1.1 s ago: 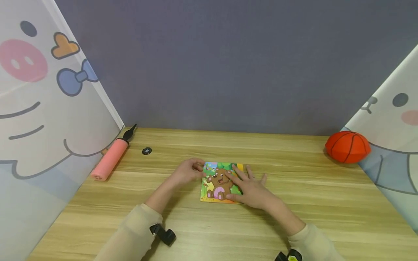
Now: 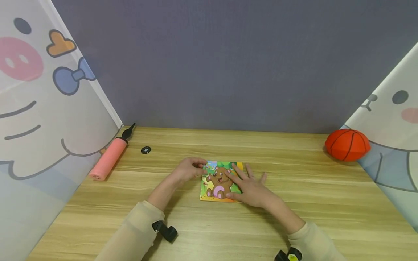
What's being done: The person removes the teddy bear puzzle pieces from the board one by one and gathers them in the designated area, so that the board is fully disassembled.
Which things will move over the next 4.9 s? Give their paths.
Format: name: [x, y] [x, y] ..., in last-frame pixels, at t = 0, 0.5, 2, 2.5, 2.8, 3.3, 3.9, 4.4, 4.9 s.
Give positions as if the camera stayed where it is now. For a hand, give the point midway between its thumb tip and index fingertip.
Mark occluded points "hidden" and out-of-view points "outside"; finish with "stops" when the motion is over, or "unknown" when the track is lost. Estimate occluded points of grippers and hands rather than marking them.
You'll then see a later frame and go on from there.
blue and green corner puzzle piece: [210, 168] [210, 168] [206, 167] [194, 166] [187, 166] [172, 165] [159, 164] [152, 164] [149, 165]
left hand: [206, 171] [207, 170] [199, 166] [187, 167] [181, 167] [164, 167] [150, 165] [144, 164] [141, 164]

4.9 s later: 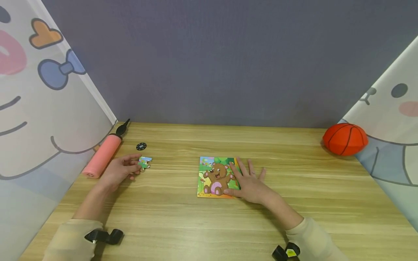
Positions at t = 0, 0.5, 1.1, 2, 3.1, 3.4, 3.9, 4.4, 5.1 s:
left hand: [136, 162] [135, 162] [158, 158] [186, 160] [212, 163] [214, 165] stops

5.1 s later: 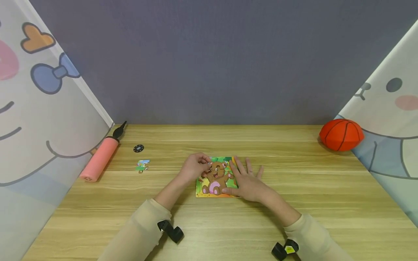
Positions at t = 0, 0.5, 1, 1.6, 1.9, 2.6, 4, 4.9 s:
green and brown bear-head puzzle piece: [217, 162] [217, 163] [212, 162] [200, 163] [193, 162] [176, 161] [160, 163] [159, 165]
left hand: [210, 167] [210, 166] [204, 165] [190, 166] [183, 165] [165, 165] [149, 164] [146, 161]

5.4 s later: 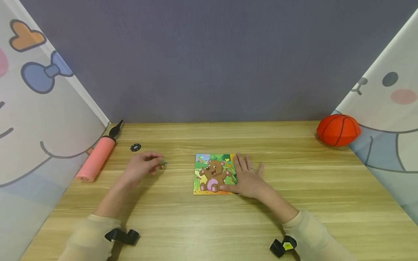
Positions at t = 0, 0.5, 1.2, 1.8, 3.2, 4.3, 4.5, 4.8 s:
left hand: [159, 160] [177, 161] [199, 162] [212, 167] [223, 164] stops

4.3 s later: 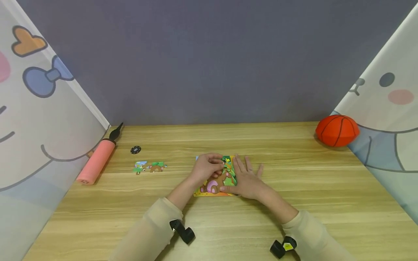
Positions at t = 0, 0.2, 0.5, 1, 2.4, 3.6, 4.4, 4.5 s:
green and orange corner puzzle piece: [228, 162] [228, 162] [227, 162] [226, 162] [210, 161] [186, 161] [180, 164] [180, 164]
left hand: [224, 163] [224, 162] [224, 162] [222, 162] [204, 161] [177, 162] [171, 164] [172, 165]

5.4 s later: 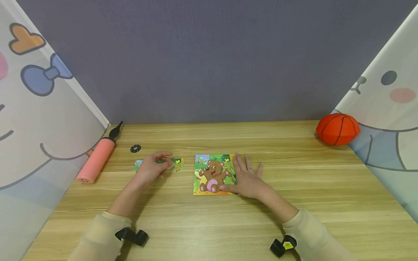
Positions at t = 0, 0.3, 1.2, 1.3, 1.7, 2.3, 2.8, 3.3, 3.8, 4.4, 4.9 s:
left hand: [169, 160] [174, 162] [196, 172] [197, 173] [198, 175] [199, 176] [199, 177] [198, 174] [198, 173] [197, 171] [191, 170]
right hand: [227, 173] [225, 173] [218, 179] [219, 178] unknown

